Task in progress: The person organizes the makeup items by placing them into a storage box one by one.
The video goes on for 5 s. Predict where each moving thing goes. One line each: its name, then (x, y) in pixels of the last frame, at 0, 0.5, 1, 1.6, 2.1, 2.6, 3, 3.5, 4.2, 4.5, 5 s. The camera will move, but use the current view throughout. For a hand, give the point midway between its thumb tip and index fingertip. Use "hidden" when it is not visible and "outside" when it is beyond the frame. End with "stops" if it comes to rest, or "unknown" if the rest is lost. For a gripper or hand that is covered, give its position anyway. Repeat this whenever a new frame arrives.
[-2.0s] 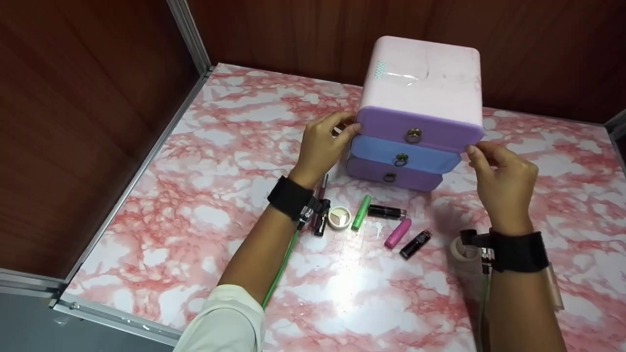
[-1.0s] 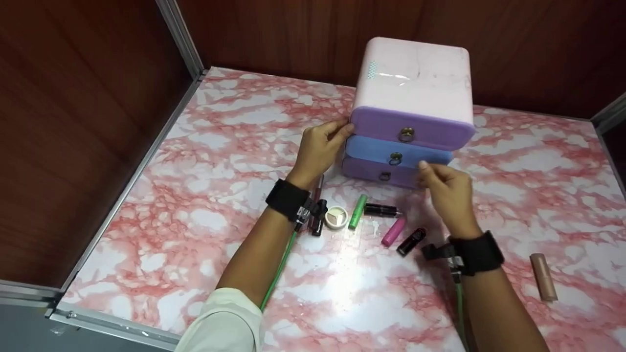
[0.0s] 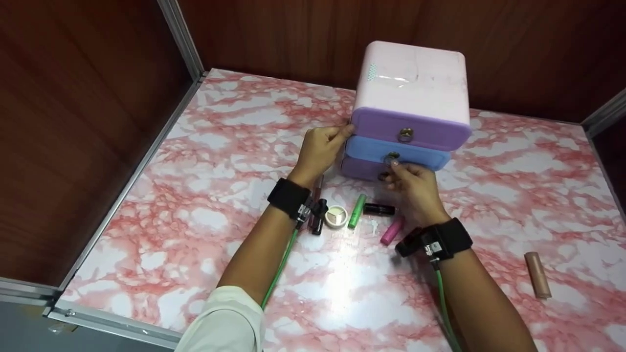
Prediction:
blue plastic drawer: (397, 154) (397, 154) (395, 160) (393, 168) stops
left hand: (347, 135) (350, 135) (356, 132) stops
right hand: (395, 162) (398, 165) (392, 179) (390, 195) (391, 202) (392, 209) (390, 210) (390, 207) (387, 201) (388, 203) (390, 206)

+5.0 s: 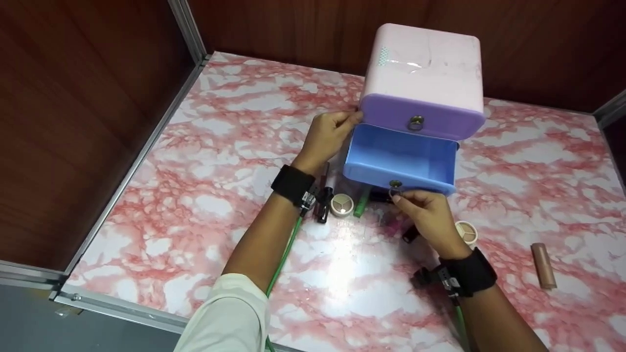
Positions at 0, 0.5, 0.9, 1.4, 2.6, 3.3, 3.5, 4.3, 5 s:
round cream concealer pot: (466, 233) (466, 233) (466, 233) (461, 233) (478, 217) (445, 177) (433, 169) (379, 152) (366, 157)
right hand: (398, 196) (414, 199) (460, 204) (458, 219) (478, 217) (445, 174) (432, 168) (378, 151) (366, 156)

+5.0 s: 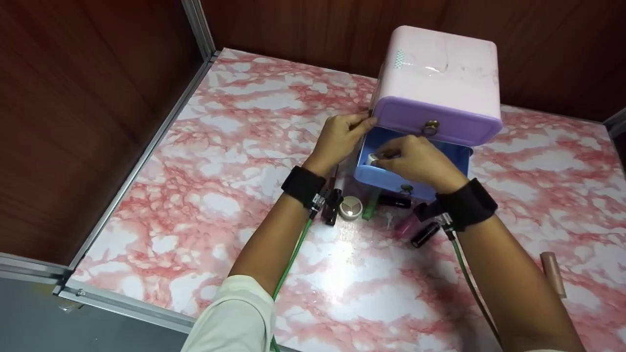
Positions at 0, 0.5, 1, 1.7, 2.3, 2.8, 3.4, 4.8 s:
round cream concealer pot: (350, 207) (350, 207) (350, 207) (350, 207) (350, 207) (350, 208) (352, 210) (393, 209)
right hand: (378, 159) (376, 158) (377, 156) (389, 161) (362, 211) (351, 207) (354, 212) (395, 207)

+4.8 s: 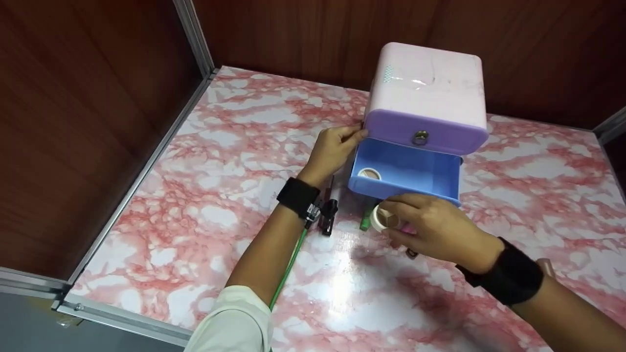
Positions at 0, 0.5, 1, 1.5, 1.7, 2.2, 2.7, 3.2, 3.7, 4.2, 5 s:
round cream concealer pot: (385, 217) (394, 199) (400, 183) (405, 169) (403, 170) (397, 172) (397, 179) stops
right hand: (387, 216) (397, 198) (403, 181) (405, 168) (403, 168) (396, 169) (398, 175) (398, 176) (402, 177) (404, 177) (464, 153)

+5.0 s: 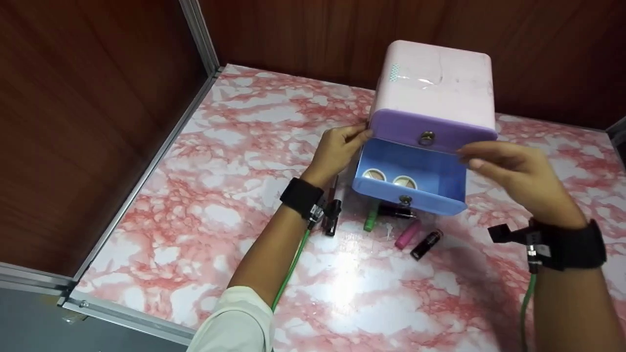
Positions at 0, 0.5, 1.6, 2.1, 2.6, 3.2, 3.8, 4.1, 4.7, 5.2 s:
clear jar with white lid: hidden hidden hidden hidden hidden (313, 210) (314, 210) (315, 209) (321, 185) (363, 161)
left hand: (377, 126) (377, 125) (377, 127) (376, 127) (364, 135) (347, 170) (330, 210) (325, 209) (336, 182) (379, 158)
right hand: (472, 154) (525, 137) (453, 161) stops

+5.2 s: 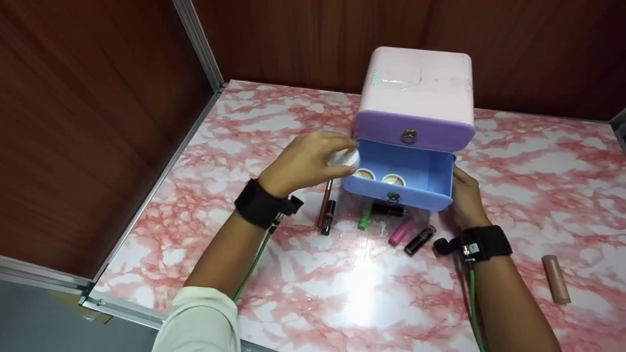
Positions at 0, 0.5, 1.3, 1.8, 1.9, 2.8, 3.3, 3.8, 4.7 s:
clear jar with white lid: (343, 159) (387, 159) (417, 162) (433, 176) (434, 178) (433, 187) (428, 182) stops
left hand: (361, 157) (404, 159) (433, 164) (447, 181) (448, 182) (444, 184) (406, 161) (351, 175) (355, 174)
right hand: (447, 159) (446, 160) (447, 160) (446, 159) (447, 159) (446, 159) (454, 155) (470, 185) (451, 194)

